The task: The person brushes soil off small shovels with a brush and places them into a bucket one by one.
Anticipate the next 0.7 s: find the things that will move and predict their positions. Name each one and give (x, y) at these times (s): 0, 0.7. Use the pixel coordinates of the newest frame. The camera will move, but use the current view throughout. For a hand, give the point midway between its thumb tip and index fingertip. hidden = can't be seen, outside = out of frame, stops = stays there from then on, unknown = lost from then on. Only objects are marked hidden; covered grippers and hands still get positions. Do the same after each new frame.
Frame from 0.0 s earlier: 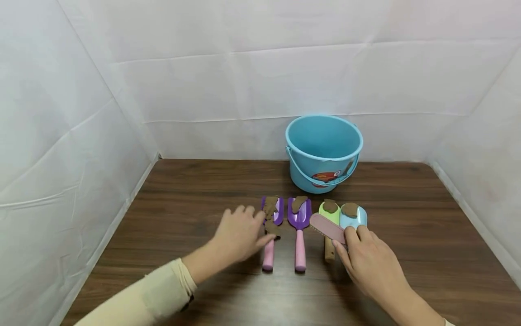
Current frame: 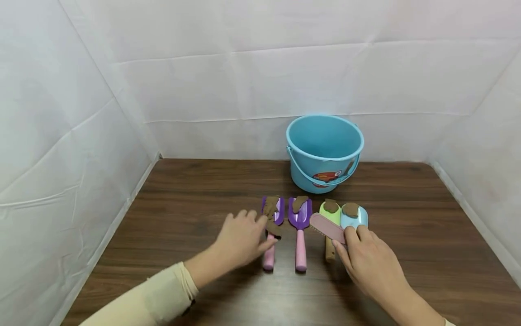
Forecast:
left hand: (272, 228) (262, 242)

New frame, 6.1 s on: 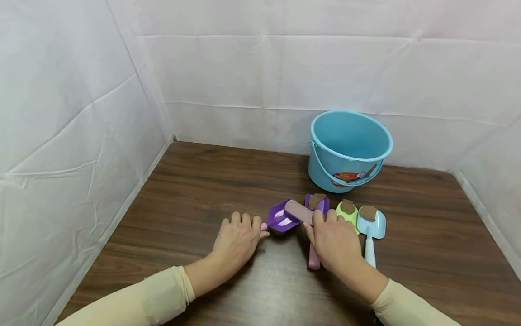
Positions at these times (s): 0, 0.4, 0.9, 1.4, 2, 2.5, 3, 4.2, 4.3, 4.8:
pink brush: (301, 213) (295, 212) (313, 206) (296, 219) (313, 205) (294, 212) (289, 221) (293, 206) (295, 205) (313, 195)
purple shovel with pink handle: (269, 225) (271, 225) (270, 228) (277, 225) (270, 221) (277, 214) (272, 225) (283, 221) stops
brown soil clump: (288, 195) (285, 184) stops
left hand: (261, 228) (264, 228) (264, 232) (270, 229) (263, 226) (272, 221) (270, 228) (277, 229) (278, 230) (276, 233)
right hand: (314, 222) (311, 222) (322, 218) (311, 229) (325, 220) (310, 223) (306, 232) (308, 218) (309, 219) (324, 210)

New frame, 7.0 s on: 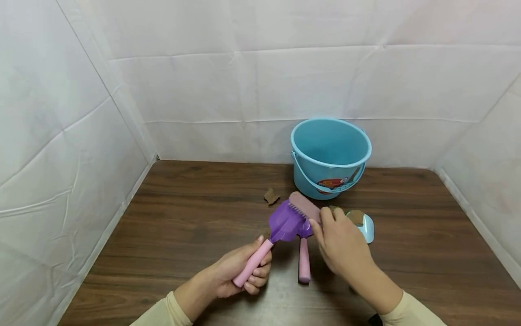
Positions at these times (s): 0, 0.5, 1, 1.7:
pink brush: (307, 207) (317, 203) (320, 206) (325, 211)
purple shovel with pink handle: (273, 238) (271, 240) (259, 232) (255, 213)
left hand: (265, 247) (263, 248) (253, 239) (247, 213)
right hand: (317, 221) (328, 219) (330, 219) (335, 224)

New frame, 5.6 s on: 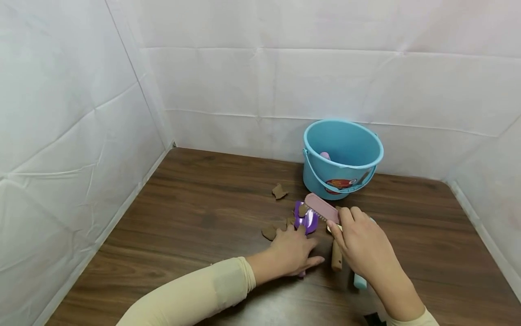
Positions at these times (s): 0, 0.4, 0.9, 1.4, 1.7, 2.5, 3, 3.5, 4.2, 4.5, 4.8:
pink brush: (323, 208) (325, 207) (309, 211) (297, 216) (288, 225) (298, 214) (300, 217) (290, 219) (296, 218) (301, 218) (320, 209)
purple shovel with pink handle: (304, 235) (299, 235) (276, 228) (264, 229) (264, 229) (265, 230) (270, 226) stops
left hand: (318, 248) (304, 247) (270, 225) (261, 228) (262, 231) (265, 232) (269, 230) (272, 230) (271, 231) (270, 231) (267, 232)
right hand: (335, 223) (337, 222) (322, 224) (309, 228) (302, 234) (311, 227) (311, 227) (304, 229) (310, 229) (313, 228) (329, 221)

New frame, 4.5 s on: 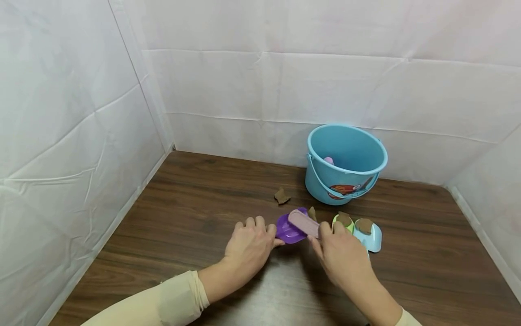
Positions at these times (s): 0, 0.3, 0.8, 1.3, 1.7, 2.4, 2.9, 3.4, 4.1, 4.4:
pink brush: (305, 224) (325, 214) (323, 212) (308, 213) (297, 219) (316, 204) (324, 202) (300, 216) (336, 199) (334, 201)
right hand: (318, 234) (334, 226) (334, 226) (320, 226) (310, 230) (326, 218) (333, 218) (315, 229) (344, 215) (343, 216)

